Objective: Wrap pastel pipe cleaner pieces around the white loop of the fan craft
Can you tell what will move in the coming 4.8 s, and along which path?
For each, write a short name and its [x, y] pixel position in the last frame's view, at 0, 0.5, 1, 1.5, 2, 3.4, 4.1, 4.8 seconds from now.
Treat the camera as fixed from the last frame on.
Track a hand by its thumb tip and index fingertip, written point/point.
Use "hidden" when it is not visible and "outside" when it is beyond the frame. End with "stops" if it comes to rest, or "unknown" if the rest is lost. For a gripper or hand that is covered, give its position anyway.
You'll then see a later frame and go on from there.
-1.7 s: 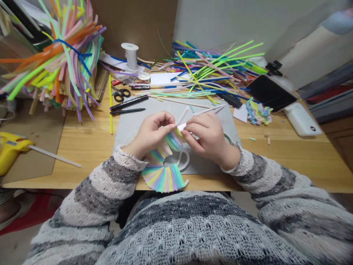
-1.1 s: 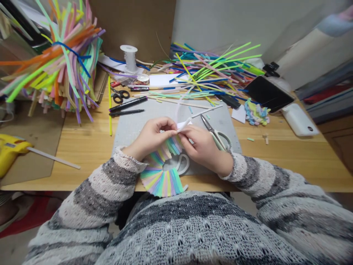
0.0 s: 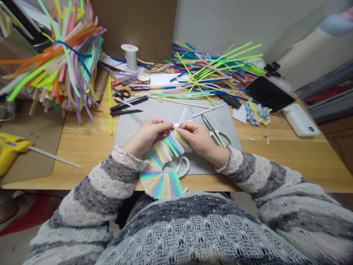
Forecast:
lilac pipe cleaner: [141, 112] [133, 179] [156, 190] [159, 195] [165, 196] [217, 160] [214, 169] [211, 175]
small white card: [178, 125] hidden hidden hidden hidden [183, 128] [186, 132] [187, 133]
left hand: [175, 124]/[172, 129] [179, 128]/[176, 127] [179, 128]/[173, 129] [179, 129]/[173, 130] [179, 130]/[175, 128] [172, 124]/[167, 127] [173, 131]/[170, 131] [174, 136]/[172, 137]
right hand: [176, 130]/[180, 136] [176, 127]/[180, 134] [174, 130]/[178, 136] [175, 130]/[179, 136] [175, 129]/[179, 135] [186, 136]/[183, 123] [191, 141]/[181, 124] [194, 142]/[195, 130]

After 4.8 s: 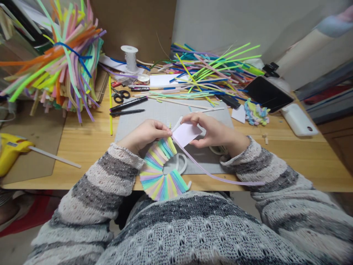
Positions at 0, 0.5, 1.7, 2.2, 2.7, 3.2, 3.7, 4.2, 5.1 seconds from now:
lilac pipe cleaner: [210, 174] [208, 158] [203, 99] [192, 111] [202, 140] [201, 129] [193, 161] [177, 160] [175, 157]
small white card: [186, 133] [178, 117] [191, 139] hidden hidden hidden hidden hidden [174, 131]
left hand: [174, 136]/[171, 137] [169, 123]/[163, 126] [175, 137]/[173, 139] [166, 133]/[167, 134] [169, 134]/[169, 135] [168, 134]/[168, 135] [169, 135]/[168, 135] [169, 134]/[169, 134] [173, 133]/[170, 133]
right hand: [193, 142]/[194, 130] [186, 144]/[178, 141] [180, 132]/[182, 136] [169, 123]/[167, 131] [174, 134]/[174, 134] [175, 129]/[174, 132] [177, 137]/[176, 142] [175, 142]/[171, 143] [173, 137]/[174, 133]

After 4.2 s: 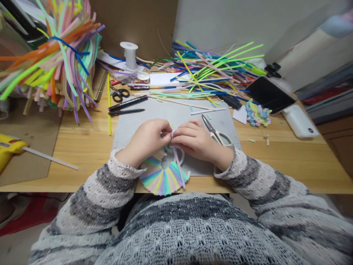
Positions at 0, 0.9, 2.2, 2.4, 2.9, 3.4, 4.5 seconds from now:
pastel pipe cleaner fan craft: [162, 172] [163, 172] [157, 157] [157, 157] [162, 166] stops
lilac pipe cleaner: [178, 162] [176, 158] [171, 128] [170, 129] [179, 135] [180, 133] [178, 132]
small white card: hidden [175, 132] [176, 111] [177, 111] [190, 145] [187, 142] [186, 139]
left hand: [170, 135]/[170, 135] [174, 134]/[170, 134] [163, 114]/[159, 116] [164, 115]/[159, 117] [177, 141]/[174, 144] [174, 140]/[172, 143] [174, 137]/[172, 139]
right hand: [177, 144]/[172, 144] [174, 138]/[175, 134] [175, 132]/[176, 135] [176, 132]/[178, 136] [178, 138]/[180, 140] [181, 128]/[175, 127] [177, 129]/[178, 133]

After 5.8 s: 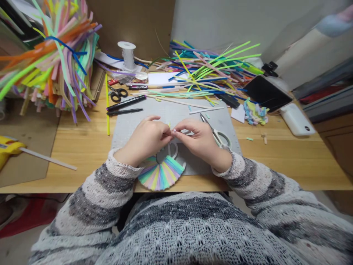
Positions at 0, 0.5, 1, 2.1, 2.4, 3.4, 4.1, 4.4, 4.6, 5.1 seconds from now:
pastel pipe cleaner fan craft: [160, 169] [161, 169] [160, 168] [161, 169] [161, 168] [157, 169] [160, 159] stops
lilac pipe cleaner: [173, 132] [174, 137] [174, 138] [175, 137] [175, 136] [175, 138] [174, 124] stops
small white card: hidden hidden hidden hidden hidden [186, 129] [194, 105] stops
left hand: [173, 136]/[168, 139] [172, 137]/[170, 139] [173, 136]/[173, 138] [175, 138]/[172, 139] [175, 137]/[170, 139] [173, 131]/[169, 133] [170, 117]/[167, 118] stops
right hand: [173, 133]/[173, 135] [178, 148]/[173, 150] [177, 147]/[172, 150] [178, 139]/[179, 141] [178, 137]/[179, 140] [189, 120]/[188, 125] [177, 132]/[172, 128] [176, 131]/[174, 137] [175, 133]/[172, 138] [179, 129]/[174, 129]

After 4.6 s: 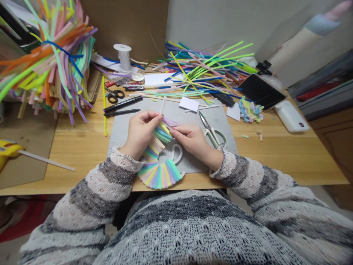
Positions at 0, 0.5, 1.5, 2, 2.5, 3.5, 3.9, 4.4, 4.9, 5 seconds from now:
pastel pipe cleaner fan craft: [157, 158] [156, 157] [158, 164] [157, 165] [156, 166] [154, 168] stops
lilac pipe cleaner: [170, 123] [169, 124] [172, 129] [172, 130] [176, 138] [176, 141] [176, 142] [176, 142] [175, 138] [175, 138]
left hand: [164, 116]/[162, 118] [165, 117]/[162, 119] [172, 126]/[169, 125] [173, 127]/[170, 128] [173, 130]/[171, 130] [174, 133]/[170, 135] [175, 134]/[168, 131] [173, 135]/[167, 133] [173, 132]/[169, 131] [173, 130]/[169, 131]
right hand: [170, 132]/[168, 138] [174, 128]/[170, 128] [170, 130]/[172, 135] [169, 132]/[172, 136] [172, 131]/[173, 132] [174, 135]/[172, 138] [171, 133]/[173, 136] [171, 135]/[172, 137] [170, 131]/[176, 136] [170, 131]/[176, 136]

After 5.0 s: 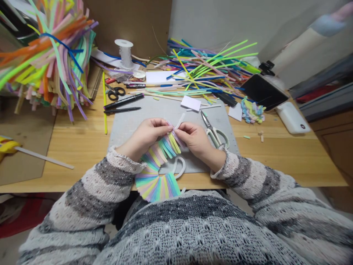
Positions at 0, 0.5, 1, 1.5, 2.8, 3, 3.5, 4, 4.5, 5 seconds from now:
lilac pipe cleaner: [177, 137] [179, 135] [174, 127] [173, 125] [167, 121] [167, 120] [174, 126] [175, 127] [180, 140] [180, 141]
white and green scissors: [213, 130] [213, 130] [211, 131] [227, 125] [189, 155] [189, 154] [187, 155] [216, 132] [220, 131] [220, 131]
left hand: [176, 129]/[171, 130] [179, 132]/[175, 129] [173, 123]/[169, 122] [172, 121]/[168, 120] [173, 122]/[168, 121] [173, 123]/[168, 121] [173, 124]/[170, 122] [174, 123]/[168, 121] [178, 132]/[173, 130] [178, 133]/[175, 130]
right hand: [173, 130]/[178, 135] [175, 128]/[179, 133] [206, 138]/[216, 138] [222, 135]/[219, 131] [196, 152]/[183, 166] [195, 151]/[182, 165] [184, 160]/[179, 167] [219, 136]/[224, 140] [174, 132]/[175, 133] [174, 131]/[177, 134]

